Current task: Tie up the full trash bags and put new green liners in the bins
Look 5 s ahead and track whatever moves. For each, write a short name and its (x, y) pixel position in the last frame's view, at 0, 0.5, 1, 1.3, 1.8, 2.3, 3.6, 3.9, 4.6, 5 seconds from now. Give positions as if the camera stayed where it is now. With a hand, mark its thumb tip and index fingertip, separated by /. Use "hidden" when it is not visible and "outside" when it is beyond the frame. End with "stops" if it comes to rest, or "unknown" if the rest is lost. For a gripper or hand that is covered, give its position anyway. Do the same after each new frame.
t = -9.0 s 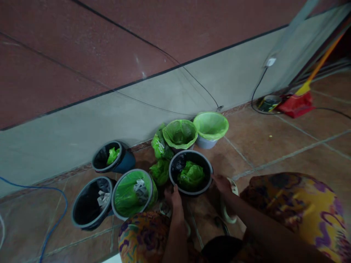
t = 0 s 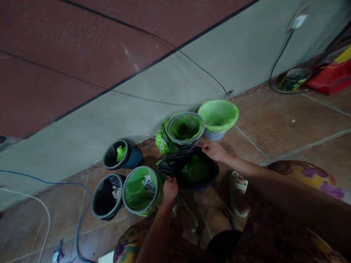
black trash bag with red drawstring: (189, 168) (192, 165) (192, 165) (191, 174) (192, 175) (192, 170) (195, 175) stops
left hand: (174, 179)/(178, 184) (168, 161)/(169, 170) (173, 152)/(175, 158) (181, 152)/(182, 160) (184, 159)/(189, 157) (181, 156)/(187, 159) (188, 162)/(192, 162) (186, 161)/(189, 158) (186, 158)/(188, 155) (183, 157)/(185, 158)
right hand: (203, 150)/(203, 152) (197, 143)/(197, 147) (188, 140)/(189, 142) (183, 169)/(178, 158) (181, 152)/(187, 159) (190, 142)/(195, 144) (188, 153)/(193, 156) (187, 150)/(189, 150) (189, 157)/(183, 159) (187, 152)/(186, 155)

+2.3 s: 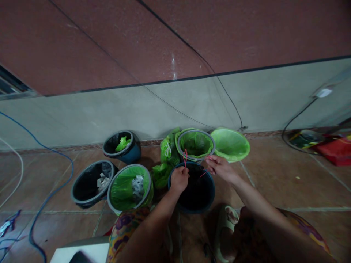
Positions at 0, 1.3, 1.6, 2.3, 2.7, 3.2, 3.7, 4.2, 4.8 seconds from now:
left hand: (186, 170)/(191, 176) (191, 178)/(195, 180) (190, 177)/(193, 174) (192, 174)/(195, 171) (189, 172)/(190, 173) (188, 177)/(190, 182) (193, 178)/(194, 175) stops
right hand: (203, 160)/(205, 164) (194, 170)/(198, 175) (199, 167)/(200, 168) (195, 174)/(187, 174) (195, 168)/(192, 171) (201, 170)/(199, 172) (197, 174)/(196, 178) (195, 172)/(186, 170) (197, 178)/(195, 182)

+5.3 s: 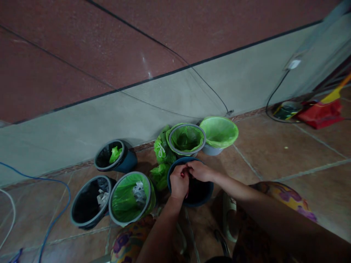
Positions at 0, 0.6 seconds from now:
left hand: (184, 171)/(189, 168) (183, 175)/(186, 175)
right hand: (189, 170)/(185, 174) (194, 169)/(192, 172)

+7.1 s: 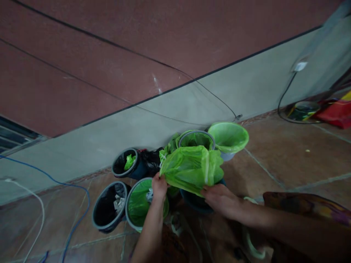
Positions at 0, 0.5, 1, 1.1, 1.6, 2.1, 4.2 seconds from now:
new green bin liner: (191, 169) (194, 186) (191, 189) (189, 185) (204, 177) (219, 184) (209, 169)
left hand: (165, 174)/(167, 173) (159, 181)/(163, 182) (154, 184)/(157, 181) (149, 186)/(152, 181) (168, 174)/(171, 166) (181, 172)/(184, 165) (165, 170)/(167, 166)
right hand: (208, 198)/(204, 200) (200, 183)/(201, 180) (205, 172)/(208, 174) (214, 167)/(212, 167) (199, 170)/(196, 158) unknown

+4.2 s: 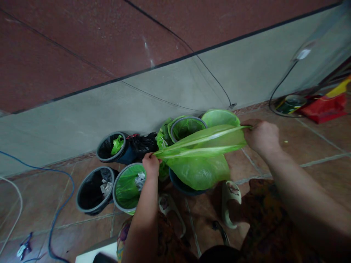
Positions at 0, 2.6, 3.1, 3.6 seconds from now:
new green bin liner: (200, 156) (195, 178) (186, 169) (184, 173)
left hand: (154, 156)/(156, 152) (174, 164)/(176, 164) (174, 165)/(175, 166) (164, 166)/(166, 167)

